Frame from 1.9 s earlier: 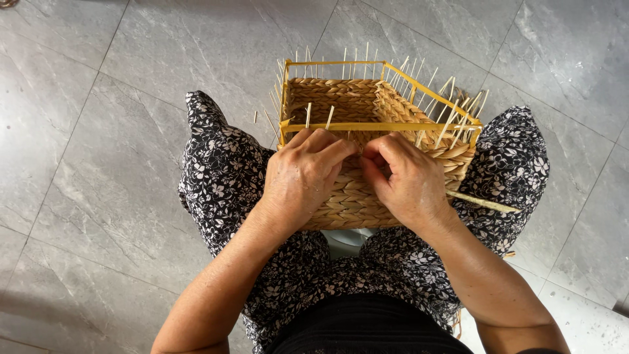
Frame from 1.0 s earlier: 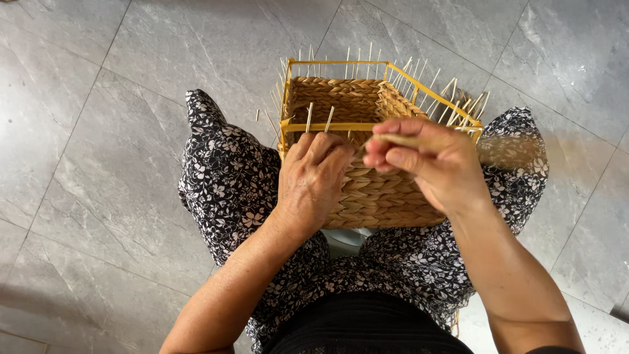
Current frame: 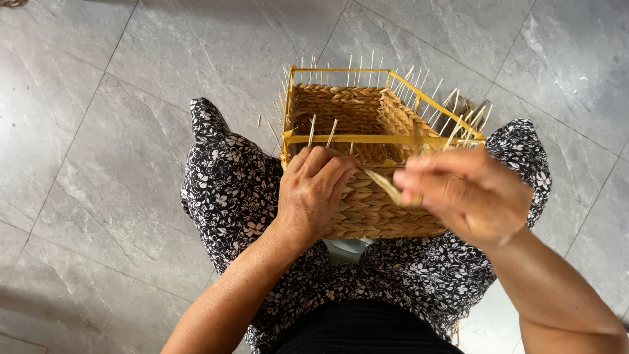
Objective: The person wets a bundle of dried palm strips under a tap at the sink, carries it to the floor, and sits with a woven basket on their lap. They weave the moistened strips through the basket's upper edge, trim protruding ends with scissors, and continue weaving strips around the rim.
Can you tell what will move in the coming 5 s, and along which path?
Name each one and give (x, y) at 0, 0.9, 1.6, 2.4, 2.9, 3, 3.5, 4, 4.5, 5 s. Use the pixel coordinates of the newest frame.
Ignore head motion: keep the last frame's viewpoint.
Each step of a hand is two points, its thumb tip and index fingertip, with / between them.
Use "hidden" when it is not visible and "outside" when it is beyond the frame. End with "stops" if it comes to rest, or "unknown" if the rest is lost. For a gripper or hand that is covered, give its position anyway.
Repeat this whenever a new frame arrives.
dried palm strip: (395, 193) (393, 150) (386, 85) (378, 109) (374, 113) (374, 114) (370, 120) (341, 216) (345, 219) (334, 220)
left hand: (352, 170)/(354, 163) (351, 170)/(353, 163) (356, 172)/(354, 163) (341, 195)/(355, 165) (364, 192)/(348, 172) (368, 183)/(344, 173) (354, 181)/(346, 183) (323, 268)/(314, 267) (338, 225)/(340, 216) (325, 252)/(322, 258)
right hand: (412, 190)/(411, 180) (394, 148)/(388, 131) (375, 97)/(369, 100) (348, 124)/(347, 125) (347, 136)/(347, 142) (347, 144)/(350, 148) (377, 181)/(377, 162) (369, 170)/(373, 164) (363, 171)/(372, 163) (364, 170)/(370, 167)

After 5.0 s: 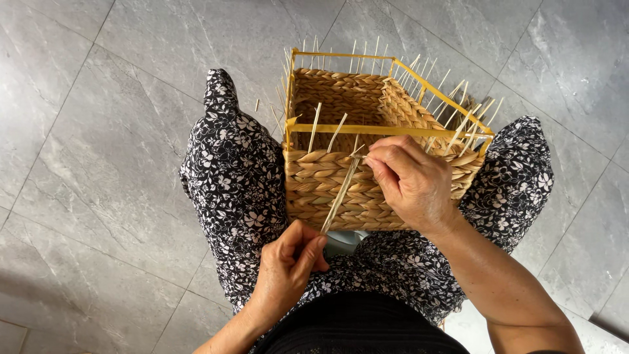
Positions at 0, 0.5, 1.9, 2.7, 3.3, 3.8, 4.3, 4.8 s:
dried palm strip: (334, 209) (354, 223) (424, 99) (382, 138) (381, 89) (373, 93) stops
left hand: (322, 242)/(319, 248) (343, 270)/(340, 265) (356, 150)/(346, 147) (358, 149)/(345, 147) (356, 180)/(363, 162) (354, 179)/(364, 154) stops
right hand: (368, 160)/(374, 157) (350, 202)/(348, 190) (431, 89)/(431, 78) (387, 126)/(384, 120) (392, 68)/(383, 67) (363, 91)/(363, 90) (361, 95)/(360, 93) (369, 87)/(368, 86)

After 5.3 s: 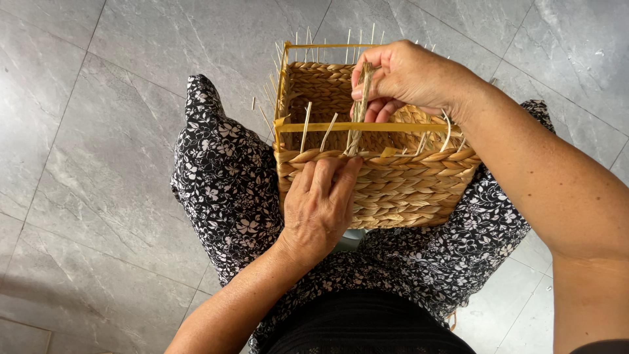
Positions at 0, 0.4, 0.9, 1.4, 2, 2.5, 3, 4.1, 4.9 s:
dried palm strip: (363, 95) (352, 106) (366, 101) (373, 225) (408, 215) (370, 69) (381, 153) (360, 92) (365, 104)
left hand: (347, 181)/(355, 154) (354, 173)/(354, 157) (347, 165)/(353, 143) (339, 167)/(352, 143) (340, 166)/(354, 148) (356, 151)/(349, 141) (354, 153)/(346, 150) (353, 174)/(361, 157) (355, 175)/(365, 159)
right hand: (356, 92)/(356, 90) (353, 121)/(347, 122) (369, 184)/(368, 171) (410, 197)/(376, 189) (391, 210)/(387, 205) (381, 38)/(377, 42) (378, 152)/(373, 140) (361, 70)/(358, 84) (355, 103)/(359, 108)

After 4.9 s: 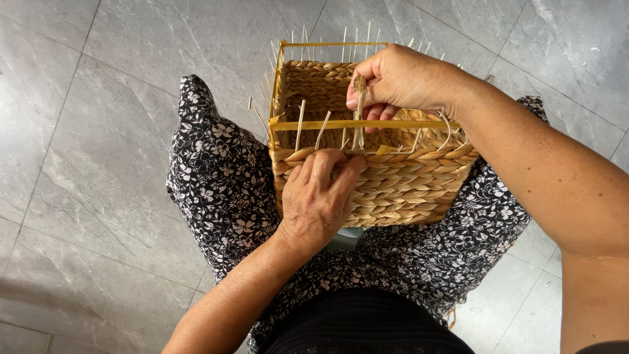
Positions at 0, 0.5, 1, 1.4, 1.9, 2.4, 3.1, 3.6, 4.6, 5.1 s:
dried palm strip: (360, 101) (361, 109) (360, 111) (402, 211) (410, 233) (395, 233) (372, 113) (351, 110) (376, 75) (388, 78)
left hand: (351, 173)/(360, 157) (344, 171)/(354, 148) (352, 155)/(352, 139) (350, 157)/(352, 142) (350, 158)/(353, 143) (345, 161)/(354, 146) (358, 157)/(359, 138) (337, 155)/(333, 155) (351, 180)/(364, 152) (338, 163)/(346, 142)
right hand: (350, 100)/(354, 106) (359, 117)/(355, 120) (385, 175)/(381, 152) (439, 251)/(433, 243) (380, 205)/(375, 197) (365, 183)/(357, 177) (378, 130)/(353, 120) (358, 93)/(361, 107) (379, 55)/(370, 49) (390, 48)/(376, 51)

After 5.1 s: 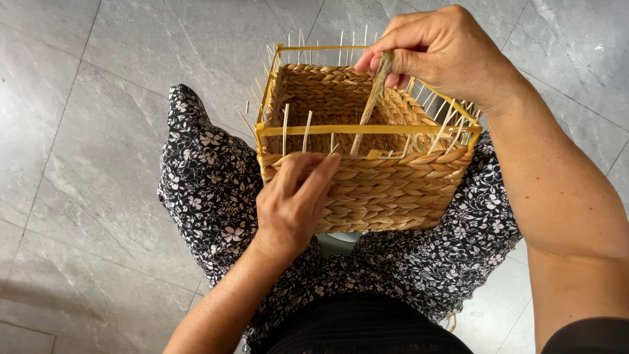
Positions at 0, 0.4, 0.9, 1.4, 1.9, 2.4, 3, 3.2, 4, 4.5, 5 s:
dried palm strip: (377, 87) (380, 86) (382, 83) (372, 83) (364, 107) (359, 120) (358, 120) (358, 122) (436, 213) (382, 142) (404, 180)
left hand: (328, 172)/(335, 151) (319, 171)/(336, 147) (316, 164)/(337, 143) (329, 193)/(352, 166) (337, 190)/(354, 161) (338, 193)/(357, 169) (356, 179)/(353, 169) (346, 173)/(347, 155) (335, 168)/(351, 151) (339, 172)/(358, 141) (351, 162)/(353, 147)
right hand: (378, 57)/(364, 60) (385, 50)/(372, 53) (392, 39)/(380, 50) (373, 59)/(361, 61) (357, 117)/(346, 117) (359, 130)/(344, 133) (360, 136)/(343, 134) (422, 24)/(421, 5) (501, 243)/(497, 230) (417, 14)/(404, 8) (366, 139)/(355, 140)

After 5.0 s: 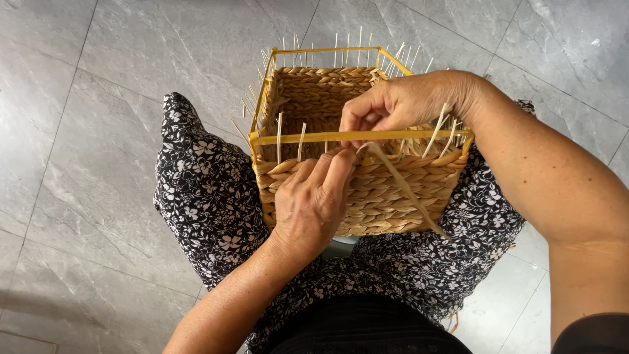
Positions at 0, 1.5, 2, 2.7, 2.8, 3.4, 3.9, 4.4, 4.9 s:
dried palm strip: (401, 183) (361, 94) (354, 104) (361, 130) (362, 131) (362, 184) (378, 196) (429, 215) (422, 114)
left hand: (348, 166)/(349, 152) (343, 193)/(357, 167) (347, 190)/(356, 166) (345, 193)/(357, 170) (347, 190)/(357, 171) (371, 204)/(367, 196) (332, 177)/(350, 153) (330, 178)/(357, 150) (344, 172)/(371, 154)
right hand: (362, 143)/(351, 144) (364, 66)/(350, 38) (359, 95)/(356, 101) (355, 146)/(345, 144) (355, 145)/(344, 144) (407, 91)/(401, 69) (386, 217)/(385, 208) (469, 241)/(455, 230) (449, 83)/(446, 84)

